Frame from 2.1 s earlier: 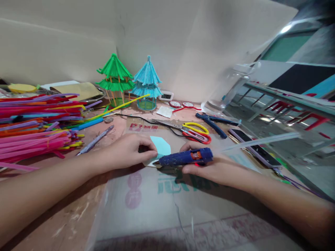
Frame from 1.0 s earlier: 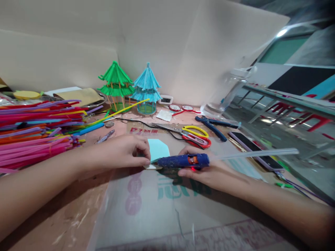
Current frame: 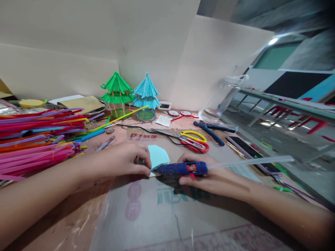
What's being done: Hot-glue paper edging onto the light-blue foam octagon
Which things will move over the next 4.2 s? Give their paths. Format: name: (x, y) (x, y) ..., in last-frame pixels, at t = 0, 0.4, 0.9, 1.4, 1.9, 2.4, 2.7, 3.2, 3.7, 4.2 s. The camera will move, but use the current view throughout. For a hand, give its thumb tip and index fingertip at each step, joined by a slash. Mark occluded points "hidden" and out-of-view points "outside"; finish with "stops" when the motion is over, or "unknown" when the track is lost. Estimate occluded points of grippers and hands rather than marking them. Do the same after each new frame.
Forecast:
dark blue hot glue gun: (183, 169) (184, 169) (184, 168) (182, 168) (183, 168) (185, 168) (189, 165) (192, 163) (193, 163) (195, 160)
right hand: (177, 183)/(181, 174) (177, 182)/(183, 174) (178, 180)/(180, 171) (175, 181)/(175, 168) (175, 181)/(179, 171) (178, 181)/(180, 172) (184, 180)/(186, 172) (186, 176)/(184, 165) (185, 177)/(184, 166) (189, 174)/(186, 164)

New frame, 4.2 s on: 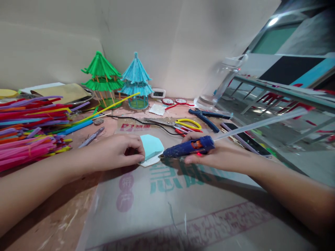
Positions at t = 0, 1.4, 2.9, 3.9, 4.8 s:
dark blue hot glue gun: (189, 148) (191, 144) (194, 142) (181, 155) (188, 152)
right hand: (183, 162)/(180, 152) (186, 155)/(183, 142) (189, 152)/(185, 141) (175, 168)/(172, 152) (180, 165)/(179, 153)

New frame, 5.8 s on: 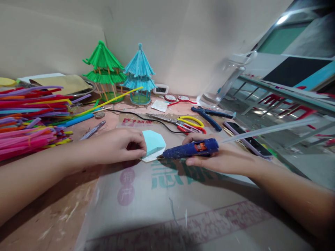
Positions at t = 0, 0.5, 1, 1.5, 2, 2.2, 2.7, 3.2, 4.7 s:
dark blue hot glue gun: (192, 150) (195, 144) (195, 143) (196, 142) (194, 142) (193, 143) (194, 144) (186, 149) hidden
left hand: (146, 154)/(142, 157) (145, 154)/(142, 157) (145, 153)/(142, 156) (146, 153)/(142, 157) (146, 153)/(142, 157) (146, 153)/(142, 156) (146, 153)/(142, 156) (146, 153)/(142, 157) (144, 156)/(160, 159)
right hand: (184, 163)/(185, 154) (188, 158)/(187, 147) unknown

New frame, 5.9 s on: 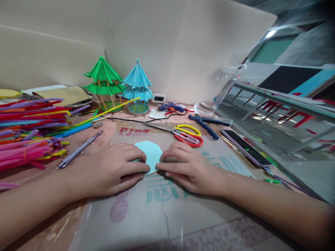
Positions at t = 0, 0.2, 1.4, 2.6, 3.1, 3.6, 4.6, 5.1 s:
left hand: (139, 175)/(148, 173) (139, 175)/(148, 174) (134, 181)/(142, 173) (142, 179)/(150, 172) (143, 185)/(148, 170) (140, 166)/(147, 167) (139, 168)/(144, 168) (139, 171)/(148, 173)
right hand: (167, 174)/(155, 168) (170, 168)/(159, 163) (174, 116)/(175, 110) (163, 180)/(152, 168) (165, 170)/(157, 162) (168, 171)/(167, 170) (169, 167)/(161, 164) (168, 176)/(157, 174)

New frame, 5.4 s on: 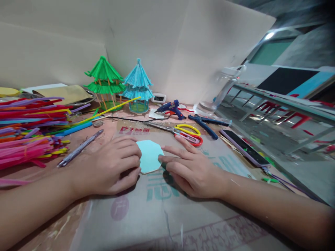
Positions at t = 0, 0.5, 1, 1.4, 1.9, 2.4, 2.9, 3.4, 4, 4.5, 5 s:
light-blue paper-covered foam octagon: (148, 156) (148, 155) (149, 156) (148, 157) (148, 154) (146, 157) (166, 143) (169, 148) (171, 166) (169, 157) (168, 157)
left hand: (139, 168)/(141, 171) (140, 174)/(148, 172) (142, 178)/(153, 174) (143, 178)/(148, 177) (144, 171)/(149, 169) (145, 176)/(149, 138) (171, 164)/(166, 115) (170, 149)/(161, 146) (171, 150)/(165, 162) (173, 153)/(169, 150) (172, 151)/(168, 147)
right hand: (173, 171)/(163, 172) (172, 173)/(163, 176) (171, 179)/(164, 181) (175, 171)/(164, 173) (175, 162)/(163, 160) (173, 146)/(170, 141) (174, 144)/(169, 144) (179, 144)/(174, 145) (175, 149)/(173, 158) (179, 143)/(174, 155) (179, 142)/(171, 151)

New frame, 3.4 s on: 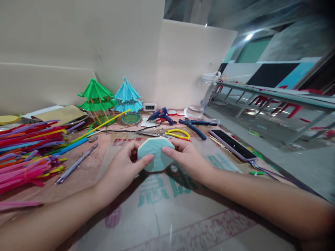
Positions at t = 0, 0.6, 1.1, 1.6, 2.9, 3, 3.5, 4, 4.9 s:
light-blue paper-covered foam octagon: (156, 154) (159, 171) (157, 162) (155, 162) (151, 149) (151, 149) (157, 158) (140, 166) (140, 167)
left hand: (155, 154)/(148, 153) (154, 156)/(151, 167) (157, 158)/(157, 155) (156, 156)/(156, 153) (142, 141)/(139, 141) (143, 142)/(139, 142) (154, 152)/(154, 149) unknown
right hand: (160, 149)/(159, 150) (158, 154)/(159, 162) (161, 148)/(160, 159) (160, 148)/(157, 156) (169, 135)/(167, 136) (167, 137)/(163, 132) (165, 141)/(168, 153) (164, 141)/(167, 151) (162, 166)/(149, 171)

